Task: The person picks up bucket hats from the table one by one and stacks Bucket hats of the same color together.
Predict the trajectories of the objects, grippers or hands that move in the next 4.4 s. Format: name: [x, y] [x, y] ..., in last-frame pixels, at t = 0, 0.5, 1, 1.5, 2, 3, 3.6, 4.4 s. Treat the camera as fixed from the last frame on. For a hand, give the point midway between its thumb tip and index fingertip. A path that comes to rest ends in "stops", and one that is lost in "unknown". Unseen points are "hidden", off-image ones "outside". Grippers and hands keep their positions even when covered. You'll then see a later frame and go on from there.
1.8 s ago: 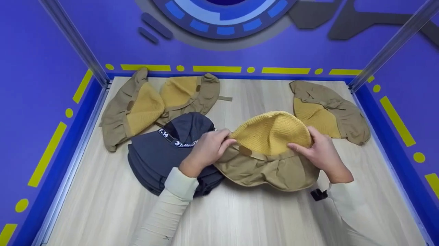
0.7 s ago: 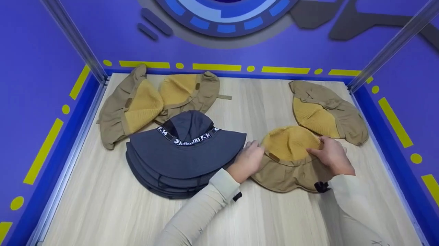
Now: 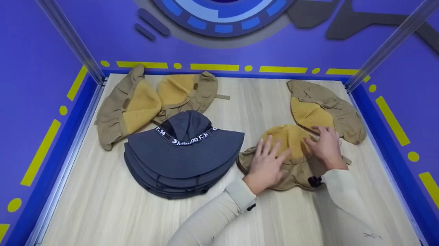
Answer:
yellow and khaki bucket hat: [324, 109] [324, 109] [325, 108] [324, 99] [313, 94] [290, 140] [292, 139] [289, 154]
left hand: [288, 161] [293, 168] [293, 169] [293, 169] [292, 168] [252, 129] [256, 130] [262, 140]
right hand: [310, 135] [311, 125] [317, 120] [342, 97] [347, 84] [318, 115] [329, 128] [321, 143]

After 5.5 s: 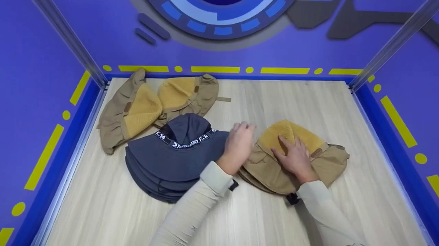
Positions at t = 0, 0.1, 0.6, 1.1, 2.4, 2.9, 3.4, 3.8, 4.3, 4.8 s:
yellow and khaki bucket hat: [188, 96] [188, 96] [188, 96] [189, 96] [199, 96] [205, 85] [213, 78] [235, 101] [263, 134] [284, 139]
left hand: [253, 134] [245, 124] [190, 94] [175, 96] [185, 99] [194, 80] [195, 74] [216, 93] [241, 120] [256, 124]
right hand: [278, 144] [278, 144] [277, 145] [277, 145] [277, 145] [278, 145] [278, 144] [292, 125] [297, 116] [321, 129]

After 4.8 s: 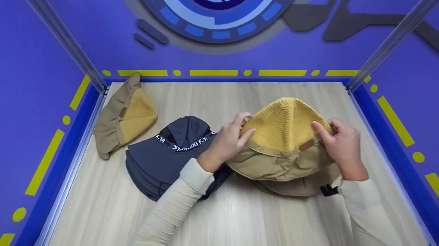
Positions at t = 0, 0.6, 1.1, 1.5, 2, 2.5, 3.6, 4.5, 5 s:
yellow and khaki bucket hat: [283, 140] [295, 155] [291, 157] stops
yellow and khaki bucket hat: [125, 116] [125, 116] [125, 116] [125, 116] [125, 116] [123, 115] [135, 96] [205, 93] [249, 138]
left hand: [254, 126] [274, 149] [269, 152] [258, 149] [197, 116] [153, 118] [137, 107] [180, 90] [231, 123]
right hand: [319, 130] [329, 144] [319, 145] [286, 148] [280, 153] unknown

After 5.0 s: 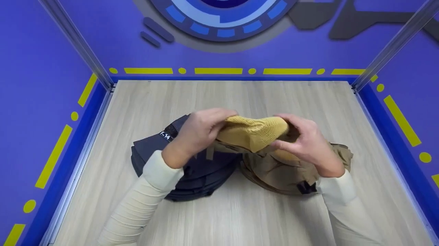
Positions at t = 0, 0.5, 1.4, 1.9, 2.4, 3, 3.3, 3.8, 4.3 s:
yellow and khaki bucket hat: [252, 134] [257, 145] [258, 139] [275, 128] [291, 119] [279, 113] [278, 118] [278, 120] [297, 137]
left hand: [235, 120] [244, 128] [246, 101] [235, 107] [234, 127] [223, 121] [222, 122] [224, 123] [251, 133]
right hand: [275, 134] [284, 132] [280, 146] unknown

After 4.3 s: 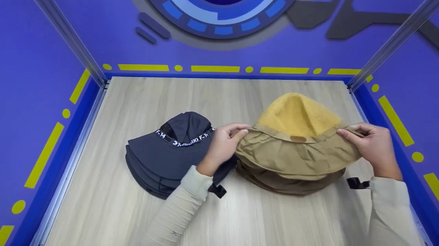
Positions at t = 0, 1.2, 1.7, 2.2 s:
yellow and khaki bucket hat: [297, 136] [294, 151] [294, 150] [295, 138]
left hand: [252, 132] [232, 147] [205, 157] unknown
right hand: [343, 136] [310, 142] [272, 157] [273, 142]

